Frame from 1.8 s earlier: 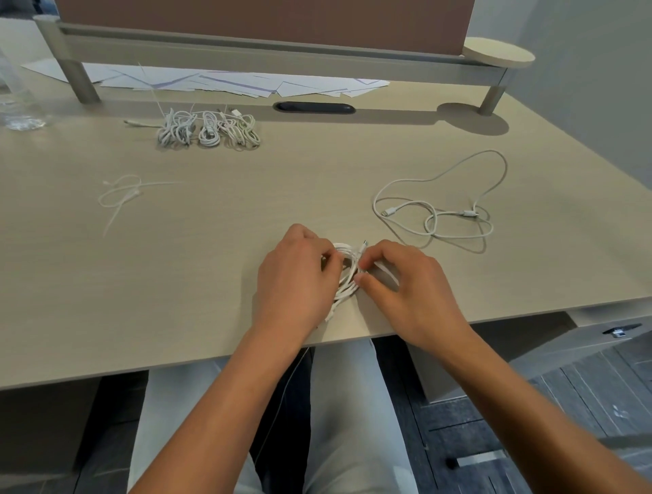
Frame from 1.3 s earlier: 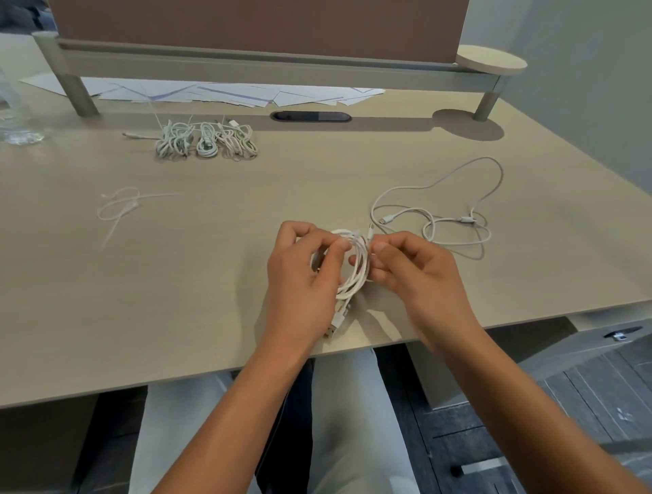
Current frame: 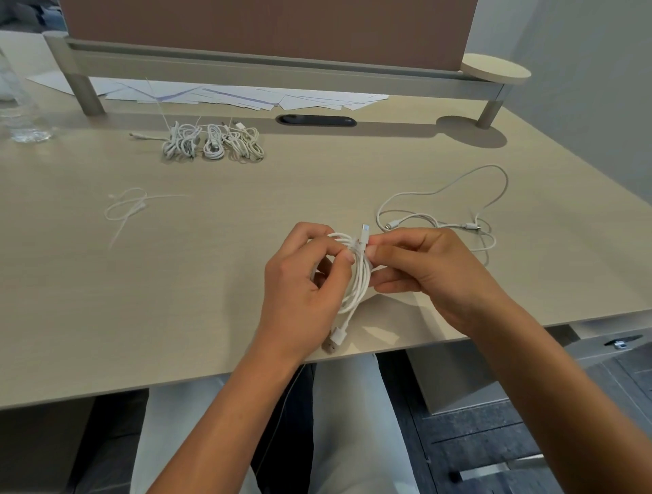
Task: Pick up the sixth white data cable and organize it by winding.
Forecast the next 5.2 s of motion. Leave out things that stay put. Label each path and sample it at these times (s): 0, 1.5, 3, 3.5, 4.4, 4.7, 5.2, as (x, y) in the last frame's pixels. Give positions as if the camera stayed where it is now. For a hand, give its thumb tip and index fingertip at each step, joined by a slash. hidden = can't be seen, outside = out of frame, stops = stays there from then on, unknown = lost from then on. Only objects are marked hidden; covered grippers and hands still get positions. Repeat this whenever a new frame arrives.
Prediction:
white data cable with zip tie: (351, 271) (372, 278) (366, 269) (369, 264) (380, 267) (375, 267) (373, 272)
left hand: (344, 251)/(349, 259) (350, 269)/(350, 282) (360, 261)/(359, 267) (327, 263)/(331, 270) (364, 260)/(357, 278) (350, 266)/(343, 283) (350, 266)/(351, 279)
right hand: (371, 251)/(364, 247) (393, 284)/(392, 278) (380, 272)/(381, 272) (399, 269)/(399, 270) (395, 278)/(397, 281) (397, 278)/(400, 282) (388, 279)/(391, 281)

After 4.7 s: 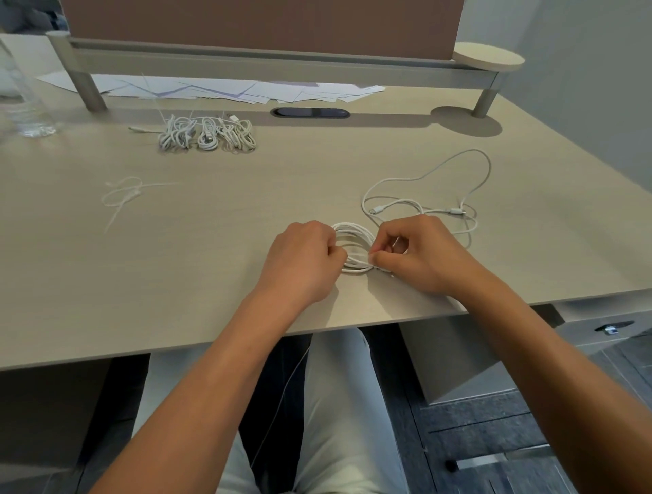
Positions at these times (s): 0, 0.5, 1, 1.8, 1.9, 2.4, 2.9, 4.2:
white data cable with zip tie: (352, 247) (350, 251) (356, 251) (326, 245) (311, 239) (259, 167) (239, 123) (219, 79)
left hand: (329, 246)/(322, 262) (327, 245)/(328, 258) (342, 249)/(327, 264) (296, 227)/(298, 237) (272, 220)/(269, 216) (197, 170)/(195, 164) (246, 146)/(229, 135) (153, 113)/(163, 117)
right hand: (375, 258)/(377, 261) (366, 259)/(368, 261) (376, 260)/(374, 263) (358, 250)/(354, 249) (348, 232)/(342, 229) (290, 133)/(284, 125) (264, 76)/(262, 64) (232, 59)/(232, 72)

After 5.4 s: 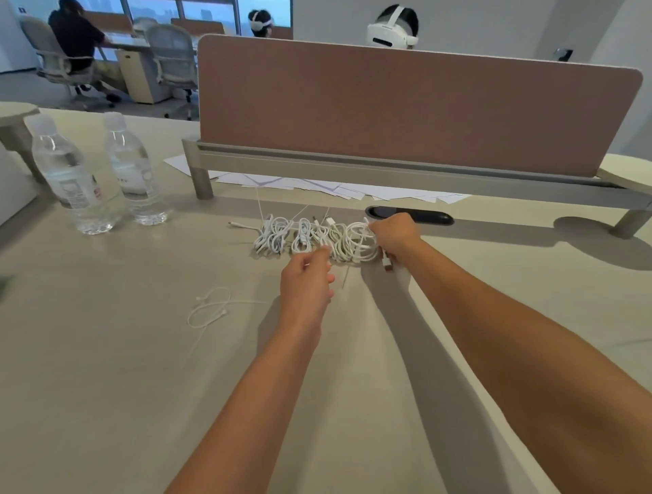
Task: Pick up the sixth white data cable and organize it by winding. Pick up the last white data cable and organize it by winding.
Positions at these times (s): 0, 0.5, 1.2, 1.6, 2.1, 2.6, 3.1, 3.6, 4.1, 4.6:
left hand: (327, 245)/(327, 255) (355, 268)/(360, 277) (557, 389)/(555, 383) (513, 383)/(513, 371) (540, 378)/(548, 379) (562, 411)/(568, 407) (601, 434)/(602, 427) (507, 373)/(477, 392) (641, 341)/outside outside
right hand: (373, 227)/(377, 236) (429, 242)/(415, 242) outside outside outside outside/(625, 375) (603, 367)/(573, 386) (585, 350)/(554, 349) outside outside

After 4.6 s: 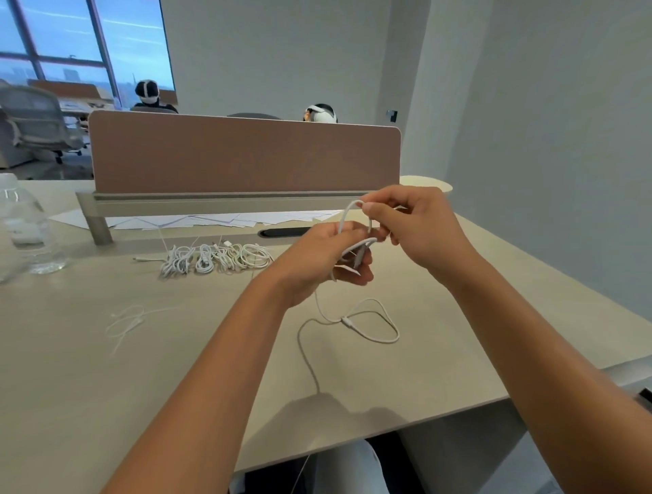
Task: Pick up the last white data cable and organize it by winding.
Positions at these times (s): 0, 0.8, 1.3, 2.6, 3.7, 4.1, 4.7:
white data cable: (351, 260) (322, 274) (334, 277) (323, 284) (312, 266) (311, 267) (307, 269)
left hand: (365, 231)/(380, 245) (309, 233)/(328, 238) (344, 256)/(355, 265) (305, 232)/(339, 268) (291, 229)/(326, 248) (297, 229)/(325, 248) (294, 228)/(321, 256)
right hand: (371, 199)/(362, 200) (370, 273)/(346, 278) (354, 245)/(378, 249) (324, 257)/(303, 253) (331, 286)/(347, 309) (322, 297)/(338, 313) (317, 292)/(331, 298)

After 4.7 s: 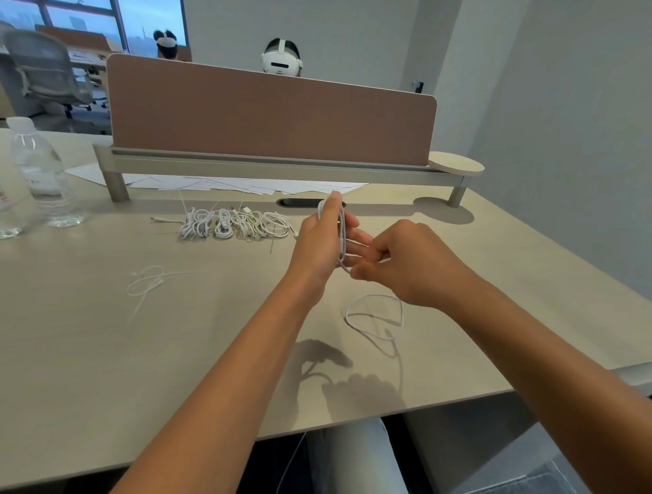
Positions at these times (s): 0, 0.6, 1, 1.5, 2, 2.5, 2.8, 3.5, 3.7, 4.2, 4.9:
white data cable: (341, 240) (342, 240) (349, 244) (334, 242) (354, 256) (344, 250) (349, 254) (342, 257) (346, 258) (336, 260) (338, 261)
left hand: (331, 195)/(356, 228) (324, 191)/(357, 221) (334, 199)/(367, 230) (317, 199)/(345, 235) (351, 207)/(379, 249) (332, 203)/(361, 248) (343, 211)/(365, 255) (331, 217)/(359, 257) (334, 220)/(361, 261) (321, 221)/(349, 259) (333, 235)/(346, 252)
right hand: (351, 265)/(364, 273) (358, 262)/(368, 267) (357, 261)/(361, 253) (356, 238)/(373, 236) (364, 224)/(368, 234) (365, 210)/(375, 233) (371, 212)/(377, 228) (375, 219)/(375, 232) (363, 218)/(359, 231) (344, 224)/(337, 228) (340, 238)/(352, 234)

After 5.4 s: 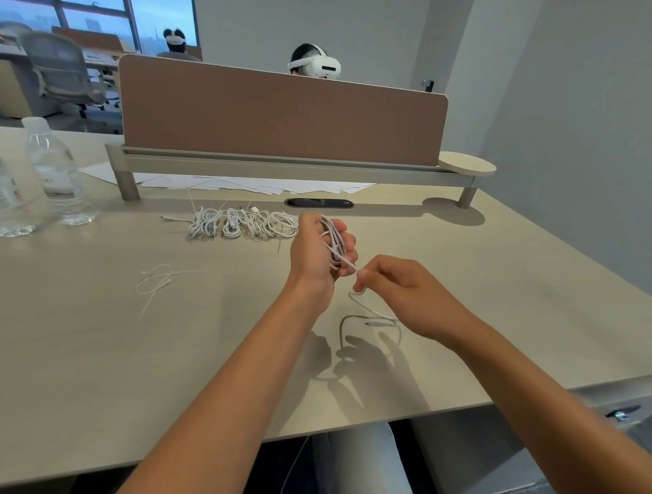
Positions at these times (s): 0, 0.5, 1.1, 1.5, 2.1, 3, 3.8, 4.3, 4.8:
white data cable: (334, 244) (343, 244) (339, 238) (353, 248) (355, 243) (352, 259) (347, 259) (325, 237) (319, 237)
left hand: (322, 221)/(344, 232) (339, 213)/(356, 234) (324, 204)/(353, 224) (345, 217)/(369, 241) (352, 226)/(369, 256) (341, 215)/(366, 260) (336, 218)/(364, 244) (303, 203)/(340, 227) (299, 197)/(342, 222)
right hand: (361, 268)/(358, 291) (356, 265)/(356, 282) (368, 278)/(358, 314) (378, 270)/(387, 278) (360, 244)/(384, 255) (371, 204)/(372, 224) (345, 236)/(346, 240) (346, 257)/(361, 246) (355, 277)/(348, 286)

